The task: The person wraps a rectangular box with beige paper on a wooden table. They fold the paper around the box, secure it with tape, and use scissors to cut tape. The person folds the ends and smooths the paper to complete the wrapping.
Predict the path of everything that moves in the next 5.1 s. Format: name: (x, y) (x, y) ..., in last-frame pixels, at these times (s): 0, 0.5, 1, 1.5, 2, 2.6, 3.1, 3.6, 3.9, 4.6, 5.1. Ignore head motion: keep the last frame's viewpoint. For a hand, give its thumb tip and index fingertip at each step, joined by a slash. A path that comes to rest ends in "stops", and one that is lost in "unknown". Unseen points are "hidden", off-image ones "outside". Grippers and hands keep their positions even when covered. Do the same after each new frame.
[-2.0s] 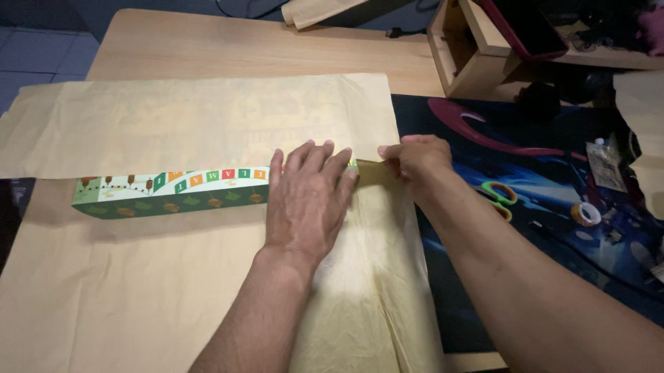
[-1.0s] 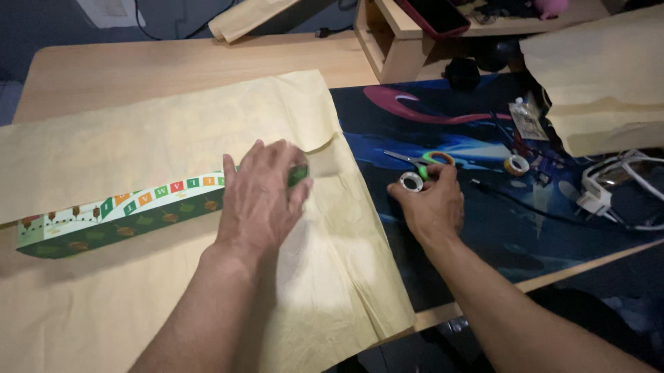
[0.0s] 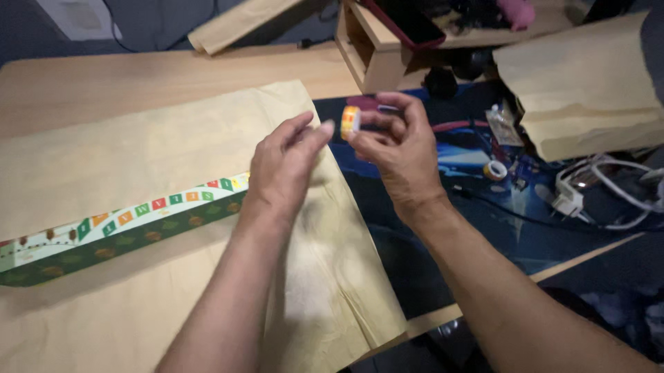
small orange tape roll: (351, 123) (278, 65) (126, 21) (162, 31) (269, 102) (352, 127) (381, 162) (367, 152) (357, 157) (363, 164) (361, 174)
green-handled scissors: (414, 169) (414, 169) (414, 169) (414, 169) (414, 169) (414, 169) (414, 169) (416, 155) (438, 155) (429, 158) (428, 173)
left hand: (325, 129)/(311, 115) (281, 93)/(263, 26) (142, 37)/outside (179, 45)/outside (279, 73)/(270, 69) (374, 113)/(355, 110) (409, 142)/(401, 125) (391, 142)/(386, 117) (378, 141)/(376, 118) (386, 151)/(385, 130) (382, 162)/(373, 123)
right hand: (355, 139)/(381, 102) (295, 54)/(284, 50) (181, 31)/(162, 35) outside/(193, 14) (281, 37)/(282, 61) (371, 76)/(375, 96) (417, 137)/(414, 136) (425, 166)/(409, 153) (435, 155)/(414, 161) (429, 164)/(411, 161) (435, 185)/(423, 174)

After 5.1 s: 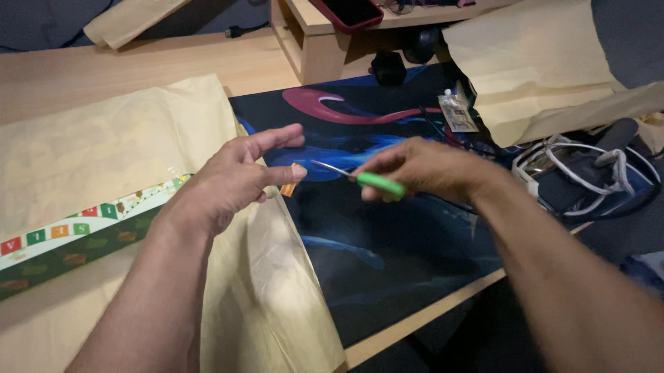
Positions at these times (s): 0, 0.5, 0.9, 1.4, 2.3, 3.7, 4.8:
large beige wrapping paper sheet: (124, 259) (124, 259) (124, 259) (124, 259) (124, 259) (214, 243) (173, 260)
small orange tape roll: (290, 185) (327, 177) (330, 181) (340, 186) (317, 185) stops
green-handled scissors: (365, 180) (374, 209) stops
left hand: (303, 175)/(297, 128) (339, 180)/(295, 88) (340, 186)/(293, 95) (347, 191)/(309, 104) (227, 188)/(232, 160) outside outside
right hand: (372, 194)/(363, 181) (354, 171)/(350, 172) (340, 130)/(338, 140) (354, 133)/(352, 146) (214, 90)/(202, 92) outside outside

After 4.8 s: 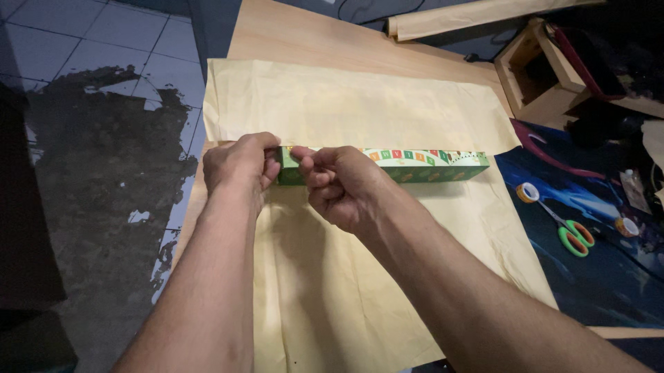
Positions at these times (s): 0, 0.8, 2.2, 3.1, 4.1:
large beige wrapping paper sheet: (368, 202) (369, 201) (365, 209) (379, 220) (411, 182)
left hand: (273, 136)/(267, 144) (284, 140)/(270, 150) (282, 158)/(218, 150) (443, 330)/(448, 280) (420, 197)/(416, 195)
right hand: (310, 159)/(296, 150) (308, 157)/(297, 152) (417, 212)/(417, 175) (517, 254)/(541, 253) (616, 209)/(606, 187)

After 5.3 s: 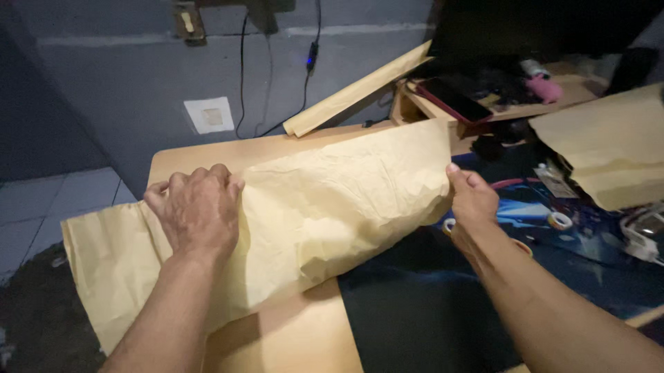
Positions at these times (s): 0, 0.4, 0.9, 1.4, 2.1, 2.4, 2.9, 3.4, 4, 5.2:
green illustrated rectangular box: (285, 228) (286, 216) (280, 223) (321, 257) (363, 251) (368, 244) (342, 228) (333, 229) (334, 238) (334, 238)
large beige wrapping paper sheet: (285, 228) (286, 216) (280, 223) (319, 252) (365, 243) (377, 230) (339, 217) (325, 219) (325, 225) (312, 238)
left hand: (238, 182)/(228, 191) (243, 179)/(236, 180) (232, 196)/(223, 198) (278, 263)/(276, 268) (328, 286)/(345, 253) (358, 284)/(366, 244) (360, 254)/(336, 238) (327, 260)/(293, 219) (264, 233)/(254, 214) (176, 216)/(158, 213)
right hand: (451, 166)/(445, 175) (424, 144)/(422, 152) (410, 149)/(410, 156) (358, 225)/(368, 194) (368, 260)/(374, 262) (374, 243)/(379, 248) (365, 237)/(366, 236) (323, 240)/(313, 220) (332, 258)/(321, 234) (340, 264)/(329, 246)

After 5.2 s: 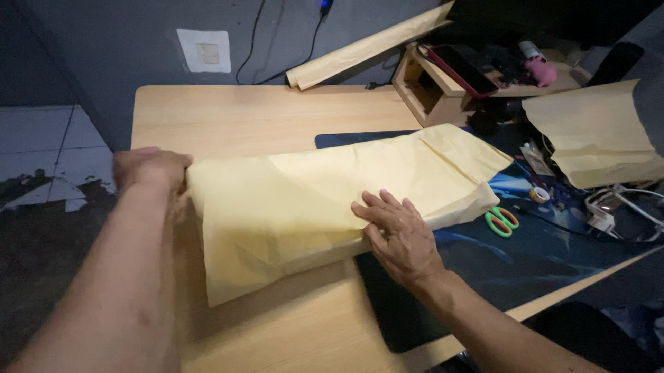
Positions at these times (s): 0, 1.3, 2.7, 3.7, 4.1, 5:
large beige wrapping paper sheet: (337, 197) (361, 200) (366, 182) (344, 180) (350, 180) (369, 178)
left hand: (187, 162)/(164, 157) (362, 181)/(371, 151) (366, 169)/(349, 130) (413, 182)/(389, 160) (431, 185)/(408, 165) (419, 187)/(393, 176)
right hand: (368, 224)/(355, 206) (506, 143)/(514, 136) (419, 179)/(415, 151) (429, 156)/(429, 164) (442, 171)/(439, 169) (457, 177)/(448, 180)

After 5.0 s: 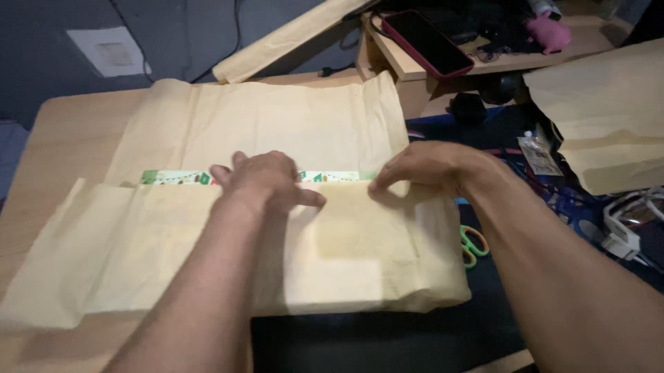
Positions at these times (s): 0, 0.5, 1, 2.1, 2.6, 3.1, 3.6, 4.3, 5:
green illustrated rectangular box: (259, 230) (259, 230) (259, 230) (259, 230) (259, 230) (259, 230) (259, 230) (233, 226) (251, 250)
large beige wrapping paper sheet: (254, 197) (245, 209) (239, 210) (224, 215) (216, 211) (223, 239) (221, 305) (245, 309) (245, 309)
left hand: (321, 204)/(297, 189) (207, 234)/(187, 185) (197, 236)/(167, 194) (110, 230)/(93, 197) (107, 234)/(96, 208) (84, 250)/(48, 270) outside/(103, 363) (67, 308)/(89, 313) (67, 340)/(12, 317)
right hand: (374, 190)/(377, 190) (251, 197)/(284, 186) (252, 194)/(273, 192) (120, 217)/(163, 206) (126, 211)/(132, 208) (204, 180)/(256, 204) (360, 293)/(369, 294) (360, 258)/(371, 257) (408, 240)/(426, 239)

